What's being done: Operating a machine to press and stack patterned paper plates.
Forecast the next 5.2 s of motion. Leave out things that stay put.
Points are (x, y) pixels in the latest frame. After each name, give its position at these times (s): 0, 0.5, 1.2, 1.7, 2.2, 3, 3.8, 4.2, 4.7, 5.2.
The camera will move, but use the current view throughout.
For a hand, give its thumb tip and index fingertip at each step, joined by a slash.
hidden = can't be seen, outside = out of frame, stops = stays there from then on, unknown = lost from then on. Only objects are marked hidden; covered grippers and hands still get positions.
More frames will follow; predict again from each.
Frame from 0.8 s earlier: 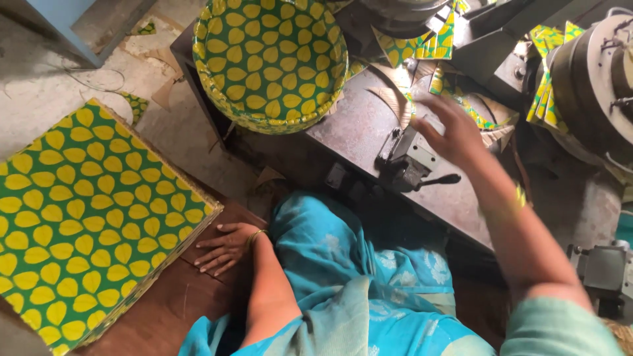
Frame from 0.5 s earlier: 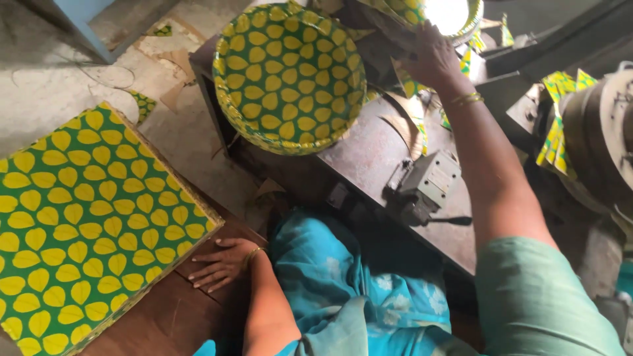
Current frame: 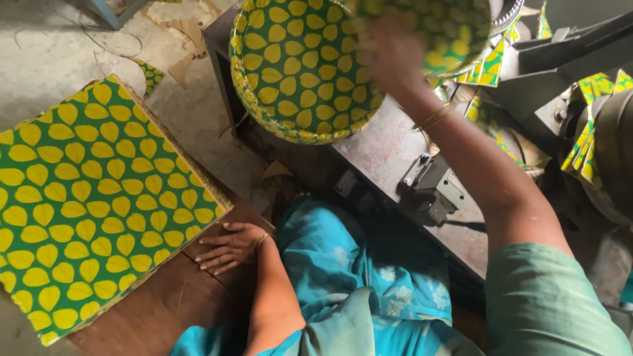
round leaf-patterned paper plate: (425, 25) (324, 74) (295, 91) (278, 72) (298, 83) (276, 83) stops
stack of leaf-patterned paper plates: (307, 69) (307, 69) (290, 100) (274, 79) (295, 88) (274, 98) stops
square leaf-patterned paper sheet: (99, 203) (99, 203) (99, 203) (99, 203) (99, 203) (99, 203) (324, 284) (436, 121) (464, 39) (465, 58)
left hand: (221, 222)/(196, 242) (222, 222)/(197, 241) (274, 176)/(230, 166) (214, 108)/(209, 98) (219, 98)/(213, 91) (220, 145)/(163, 125) outside (265, 208)/(260, 195) (254, 223)/(252, 216) (251, 225)/(250, 215)
right hand: (365, 50)/(363, 25) (341, 148)/(332, 120) (320, 155)/(319, 142) outside (374, 24)/(385, 27) (539, 246)/(559, 242) (457, 315)/(529, 322) (509, 186)/(506, 178) (462, 65)/(457, 42) (450, 187)/(430, 172)

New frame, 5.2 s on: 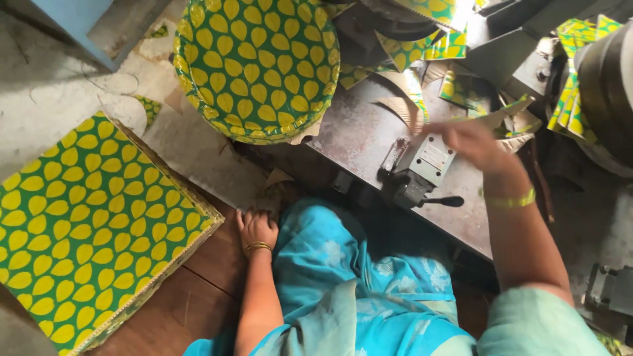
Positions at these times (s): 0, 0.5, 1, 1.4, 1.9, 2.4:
black machine control lever: (448, 202) (411, 234) stops
right hand: (447, 139)/(427, 130) (380, 248)/(366, 229) (378, 242)/(368, 222) (377, 241)/(370, 219) stops

